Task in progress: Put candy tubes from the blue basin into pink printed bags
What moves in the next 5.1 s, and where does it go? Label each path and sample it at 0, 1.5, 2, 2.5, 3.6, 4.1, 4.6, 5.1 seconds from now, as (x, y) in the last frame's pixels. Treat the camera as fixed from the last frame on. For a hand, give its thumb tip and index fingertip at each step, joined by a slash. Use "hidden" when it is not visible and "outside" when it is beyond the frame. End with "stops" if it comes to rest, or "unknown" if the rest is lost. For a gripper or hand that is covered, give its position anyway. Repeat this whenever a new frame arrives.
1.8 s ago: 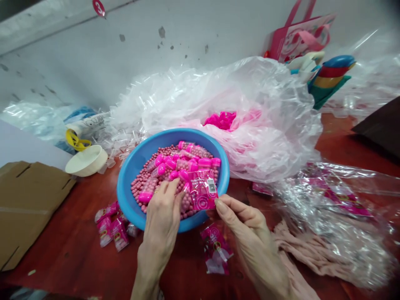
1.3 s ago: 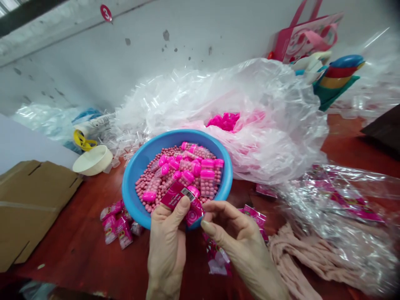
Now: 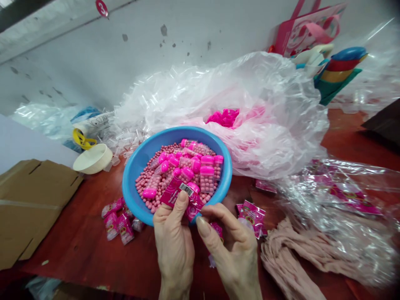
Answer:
pink printed bag: (182, 197) (186, 198) (189, 197) (193, 205) (216, 223) (240, 234) (240, 230) (237, 248)
left hand: (188, 188)/(188, 193) (189, 186)/(193, 190) (193, 187)/(195, 190) (199, 191)/(193, 187) (209, 215)/(198, 214) (234, 232)/(219, 229) (226, 225)/(210, 211) (211, 235)/(216, 250)
right hand: (199, 218)/(197, 214) (198, 221)/(199, 206) (202, 218)/(201, 207) (210, 212)/(207, 219) (232, 215)/(237, 238) (254, 225)/(254, 247) unknown

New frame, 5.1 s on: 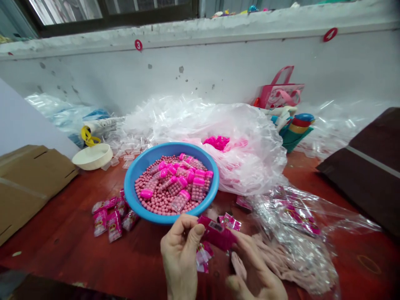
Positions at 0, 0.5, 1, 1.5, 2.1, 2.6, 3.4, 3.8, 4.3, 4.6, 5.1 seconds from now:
pink printed bag: (217, 234) (216, 239) (203, 235) (202, 236) (208, 240) (204, 234) (193, 236) (181, 235) (148, 208) (145, 207) (151, 208)
left hand: (200, 221)/(202, 234) (209, 229)/(213, 238) (198, 213)/(213, 222) (203, 221)/(207, 233) (207, 227)/(212, 235) (203, 229)/(203, 219) (190, 228)/(196, 229) (172, 220)/(173, 223) (147, 202)/(143, 200) (142, 202)/(140, 200) (150, 204)/(149, 201)
right hand: (234, 270)/(231, 238) (232, 235)/(228, 252) (220, 233)/(215, 252) (221, 240)/(211, 230) (226, 242)/(226, 239) (213, 246)/(216, 244) (201, 253)/(198, 253) (206, 260)/(203, 260) (177, 190)/(184, 201) (176, 193)/(177, 186) (170, 210)/(166, 197)

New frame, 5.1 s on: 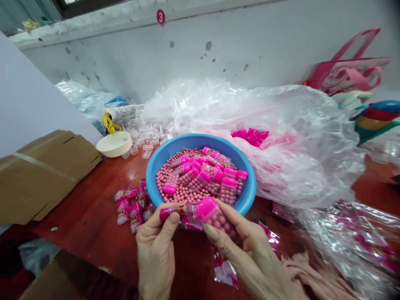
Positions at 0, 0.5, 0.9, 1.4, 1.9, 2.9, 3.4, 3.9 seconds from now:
pink printed bag: (180, 215) (199, 227) (202, 227) (201, 218) (205, 212) (214, 215) (219, 220) (218, 219)
candy tube with pink cap: (216, 219) (235, 240) (235, 241) (230, 236) (228, 241) (231, 245) (233, 248) (234, 247)
left hand: (178, 210)/(176, 204) (197, 217)/(199, 215) (200, 216)/(201, 213) (197, 214)/(177, 198) (216, 225)/(210, 219) (235, 235)/(225, 222) (249, 248)/(237, 237) (238, 244)/(232, 229)
right hand: (206, 224)/(199, 203) (227, 243)/(219, 218) (231, 244)/(223, 220) (225, 242)/(226, 216) (214, 244)/(223, 211) (218, 251)/(221, 213) (224, 255)/(227, 216) (224, 254)/(227, 214)

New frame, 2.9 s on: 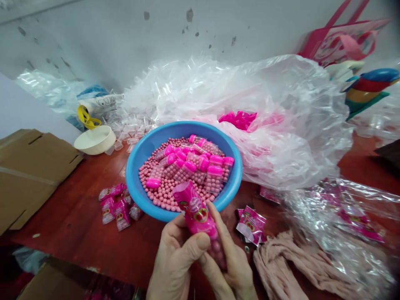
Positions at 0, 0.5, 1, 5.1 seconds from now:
pink printed bag: (194, 208) (199, 213) (198, 211) (302, 208)
candy tube with pink cap: (209, 238) (212, 241) (214, 239) (332, 257)
left hand: (210, 230)/(204, 215) (224, 243)/(215, 230) (215, 238)/(211, 222) (303, 293)/(293, 263)
right hand: (197, 245)/(204, 204) (203, 249)/(211, 206) (205, 246)/(210, 204) (322, 261)/(304, 236)

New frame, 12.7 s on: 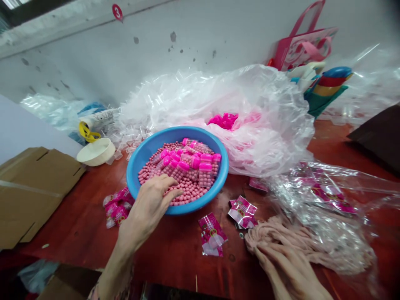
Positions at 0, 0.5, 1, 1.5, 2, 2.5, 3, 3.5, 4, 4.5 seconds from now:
pink printed bag: (212, 235) (212, 235) (214, 232) (216, 227) (228, 237) (227, 245) (186, 205) (162, 187) (163, 175) (166, 174)
candy tube with pink cap: (205, 175) (205, 175) (205, 175) (205, 175) (205, 175) (205, 175) (205, 175) (205, 175) (203, 163) (189, 183)
left hand: (180, 188)/(181, 190) (198, 231)/(201, 233) (206, 250)/(213, 241) (214, 227)/(222, 232) (225, 231)/(231, 237) (230, 236)/(227, 247) (184, 201)/(175, 197) (159, 179)/(158, 180) (155, 163)/(158, 162) (157, 164)/(161, 166)
right hand: (262, 258)/(259, 246) (215, 232)/(214, 232) (228, 230)/(222, 233) (228, 245)/(221, 238) (239, 247)/(239, 250) unknown

